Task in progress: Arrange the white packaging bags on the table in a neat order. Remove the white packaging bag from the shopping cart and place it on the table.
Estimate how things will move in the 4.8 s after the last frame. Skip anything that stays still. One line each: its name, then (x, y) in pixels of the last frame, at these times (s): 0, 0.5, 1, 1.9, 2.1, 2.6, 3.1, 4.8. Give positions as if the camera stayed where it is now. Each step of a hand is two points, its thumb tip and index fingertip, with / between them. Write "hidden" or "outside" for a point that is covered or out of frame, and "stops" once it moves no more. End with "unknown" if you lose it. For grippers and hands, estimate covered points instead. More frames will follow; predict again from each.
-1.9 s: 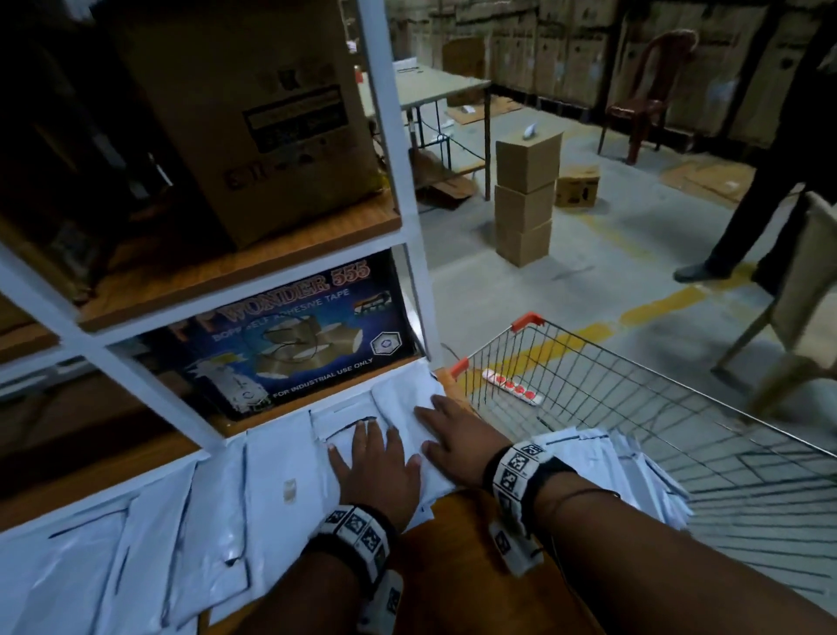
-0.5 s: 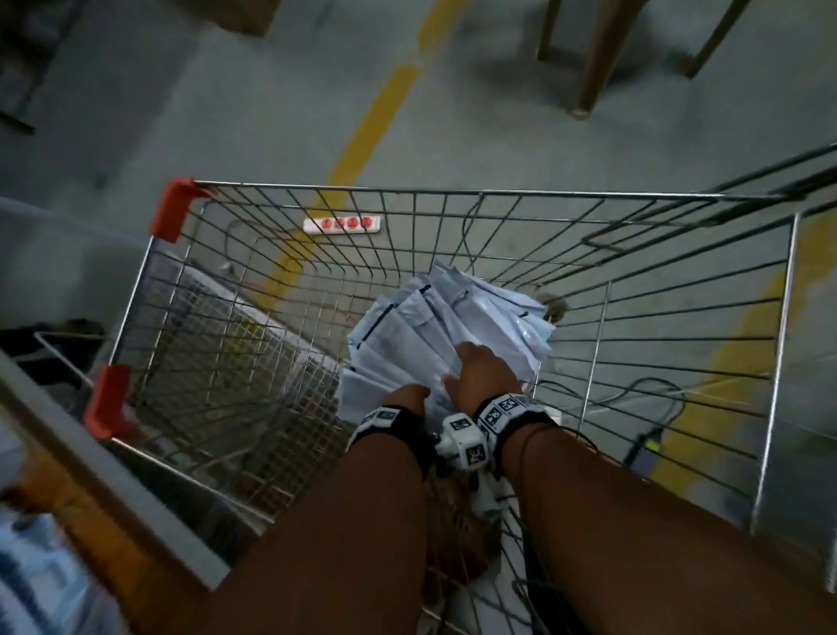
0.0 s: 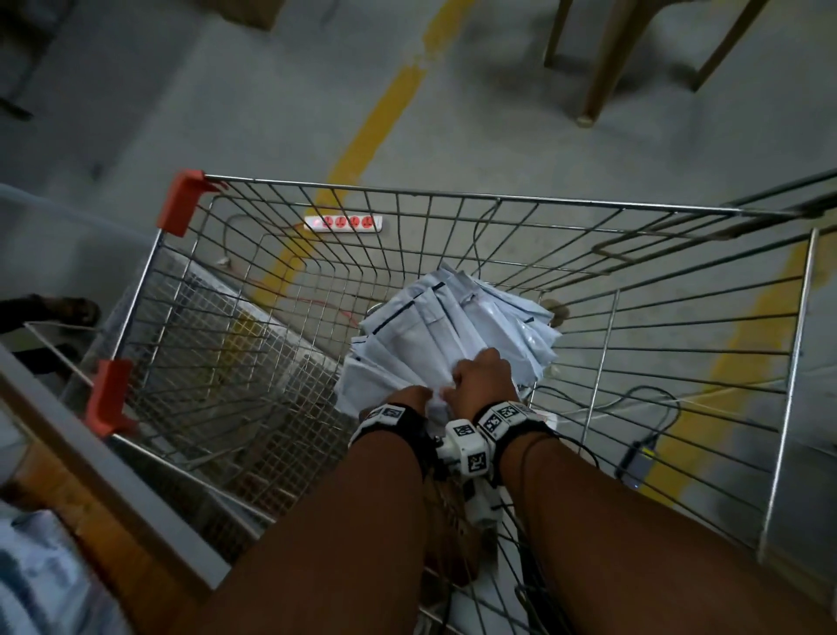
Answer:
white packaging bag: (380, 353) (369, 333) (96, 460) outside outside outside outside hidden
white packaging bag: (429, 347) (405, 309) (228, 429) outside outside outside outside hidden
right hand: (439, 389)/(454, 381) (407, 357)/(424, 364) (158, 537)/(146, 338) outside outside outside outside (474, 375)/(482, 360)

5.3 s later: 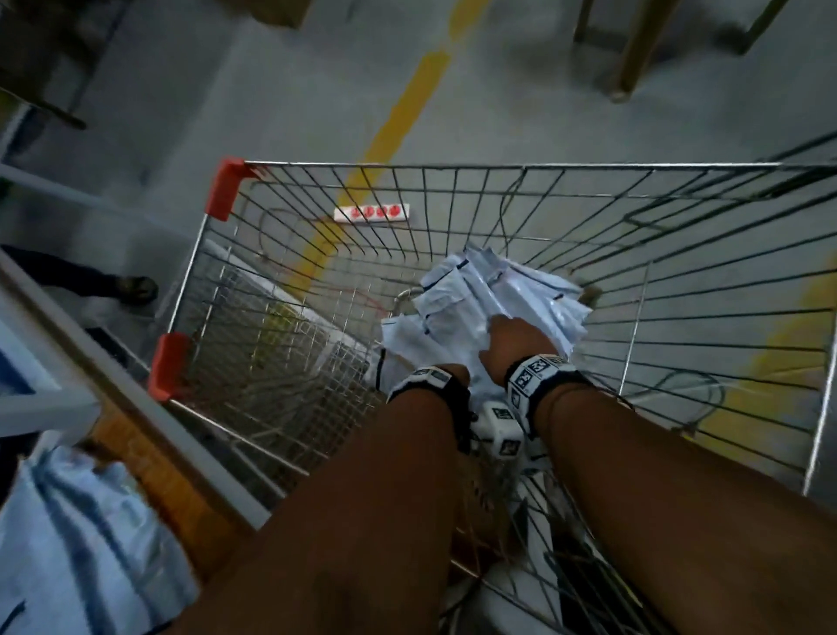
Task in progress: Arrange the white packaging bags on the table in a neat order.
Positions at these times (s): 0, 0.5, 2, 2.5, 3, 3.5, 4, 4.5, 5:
white packaging bag: hidden (418, 344) outside outside outside outside stops
white packaging bag: (460, 325) (463, 324) outside outside outside outside stops
right hand: (482, 347)/(494, 328) (468, 353)/(487, 346) outside outside outside outside outside (458, 376)/(476, 337) (489, 352)/(501, 332)

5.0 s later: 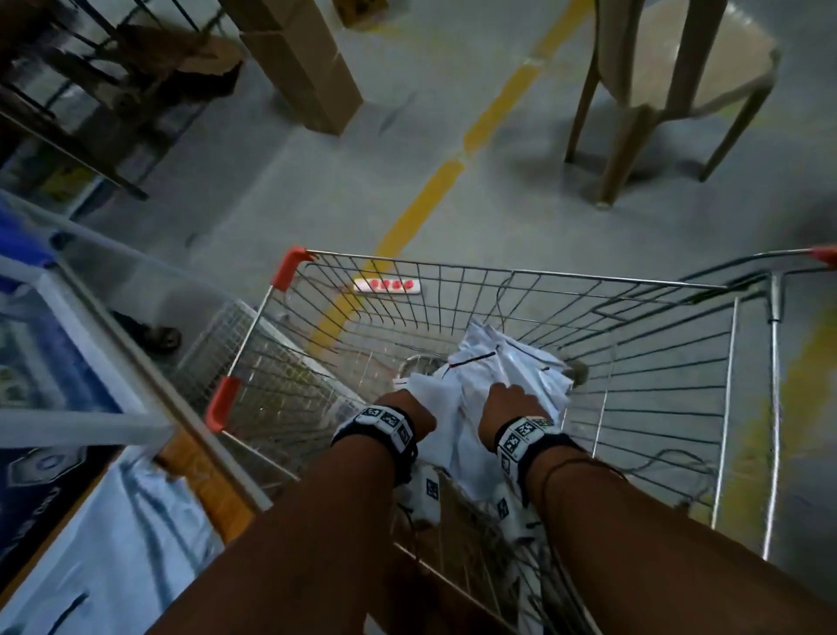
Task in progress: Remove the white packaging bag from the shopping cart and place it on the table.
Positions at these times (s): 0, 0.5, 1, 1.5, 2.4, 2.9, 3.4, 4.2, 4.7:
white packaging bag: (432, 403) (432, 411) (439, 402) (442, 404) (377, 401) outside outside outside outside
white packaging bag: (476, 393) (478, 403) (478, 401) (476, 404) (411, 372) outside outside outside outside
left hand: (431, 421)/(423, 410) (437, 425)/(427, 400) (448, 418)/(402, 387) (421, 389)/(414, 396) (343, 350)/(337, 360) outside outside outside outside
right hand: (485, 412)/(496, 396) (492, 411)/(508, 392) (490, 409)/(503, 405) (478, 414)/(485, 414) (400, 379)/(389, 356) outside outside outside outside

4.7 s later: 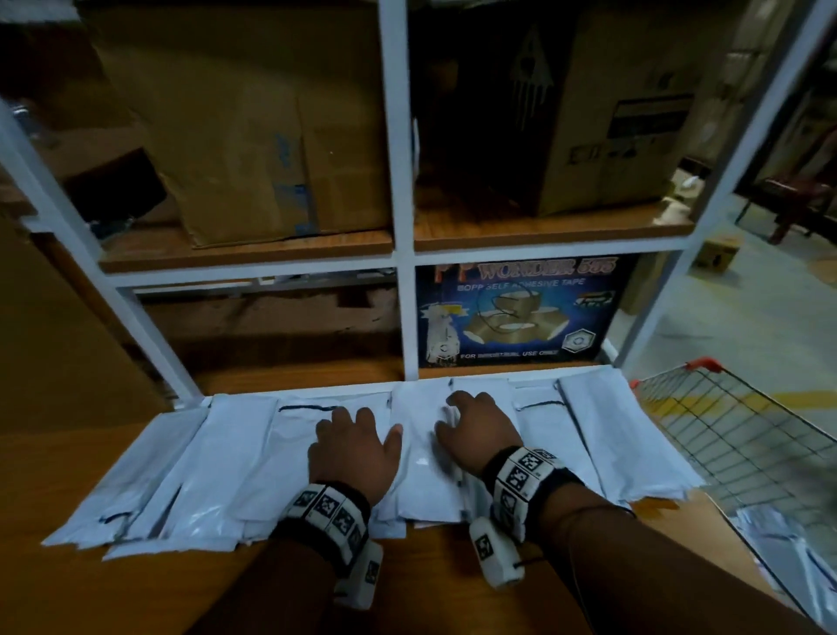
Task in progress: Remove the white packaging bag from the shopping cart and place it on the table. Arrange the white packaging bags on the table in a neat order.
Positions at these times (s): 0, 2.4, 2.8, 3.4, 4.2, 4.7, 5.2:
white packaging bag: hidden (697, 550) (724, 492) (731, 396) (480, 413) (478, 413) (473, 412)
white packaging bag: hidden (726, 562) (754, 544) (756, 424) (538, 408) (543, 431) (537, 405)
left hand: (397, 426)/(365, 421) (731, 555)/(716, 562) (813, 529)/(775, 534) outside/(768, 402) (531, 438)/(479, 413) (524, 434)/(489, 421) (679, 432)/(640, 417)
right hand: (439, 419)/(450, 398) (737, 549)/(735, 564) (783, 517)/(771, 519) (781, 393)/(750, 391) (526, 427)/(545, 385) (559, 448)/(563, 425) (741, 432)/(740, 434)

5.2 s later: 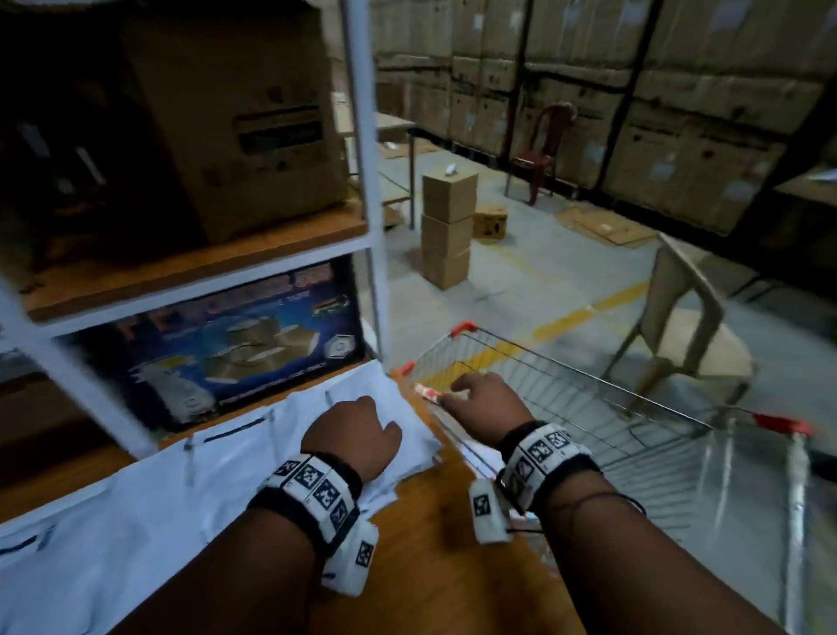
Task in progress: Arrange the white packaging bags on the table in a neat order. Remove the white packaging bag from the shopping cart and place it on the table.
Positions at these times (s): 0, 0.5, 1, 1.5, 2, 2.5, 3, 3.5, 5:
white packaging bag: hidden (553, 455) (521, 457) (504, 479) (513, 477) (518, 451) (516, 440) (549, 400) outside
white packaging bag: hidden hidden (536, 477) (531, 493) (536, 489) (543, 466) (547, 460) (559, 421) outside
left hand: (395, 417)/(372, 412) (549, 414)/(527, 412) (520, 444)/(512, 435) (498, 465)/(496, 447) (512, 468)/(500, 467) (516, 445)/(507, 433) (516, 434)/(500, 428) (557, 413)/(542, 409) outside
right hand: (441, 397)/(451, 395) (592, 428)/(599, 440) (525, 489)/(525, 496) (506, 496)/(510, 500) (513, 463)/(498, 496) (529, 449)/(511, 460) (544, 444)/(521, 449) (568, 416)/(546, 418) outside

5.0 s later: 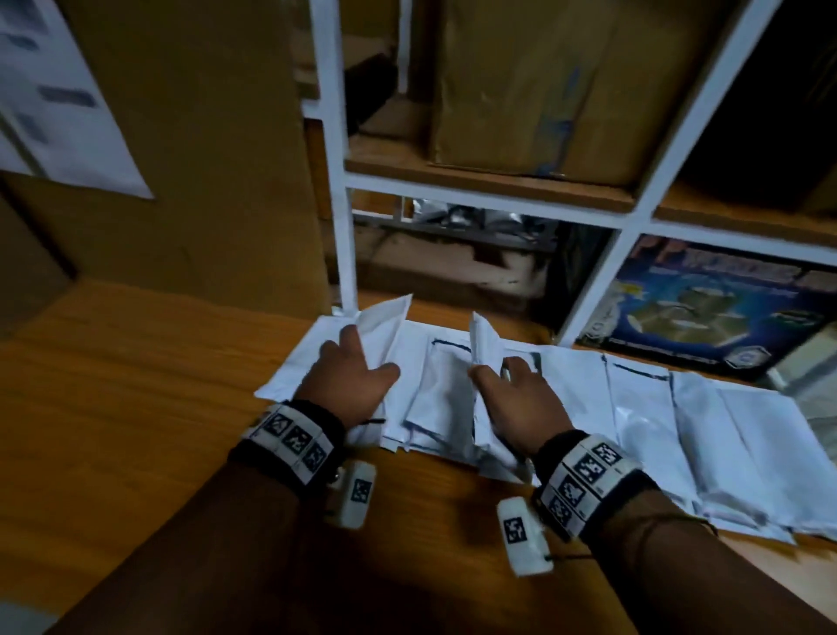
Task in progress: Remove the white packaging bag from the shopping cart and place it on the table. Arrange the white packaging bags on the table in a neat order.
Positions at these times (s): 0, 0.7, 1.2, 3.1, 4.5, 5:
white packaging bag: (377, 347) (332, 347) (335, 344) hidden hidden hidden
white packaging bag: (488, 380) (380, 369) (385, 375) hidden hidden hidden
left hand: (399, 363)/(359, 333) (358, 364)/(331, 345) (365, 367)/(340, 332) outside outside outside
right hand: (473, 366)/(487, 377) (356, 360)/(391, 335) (384, 348)/(406, 339) outside outside outside

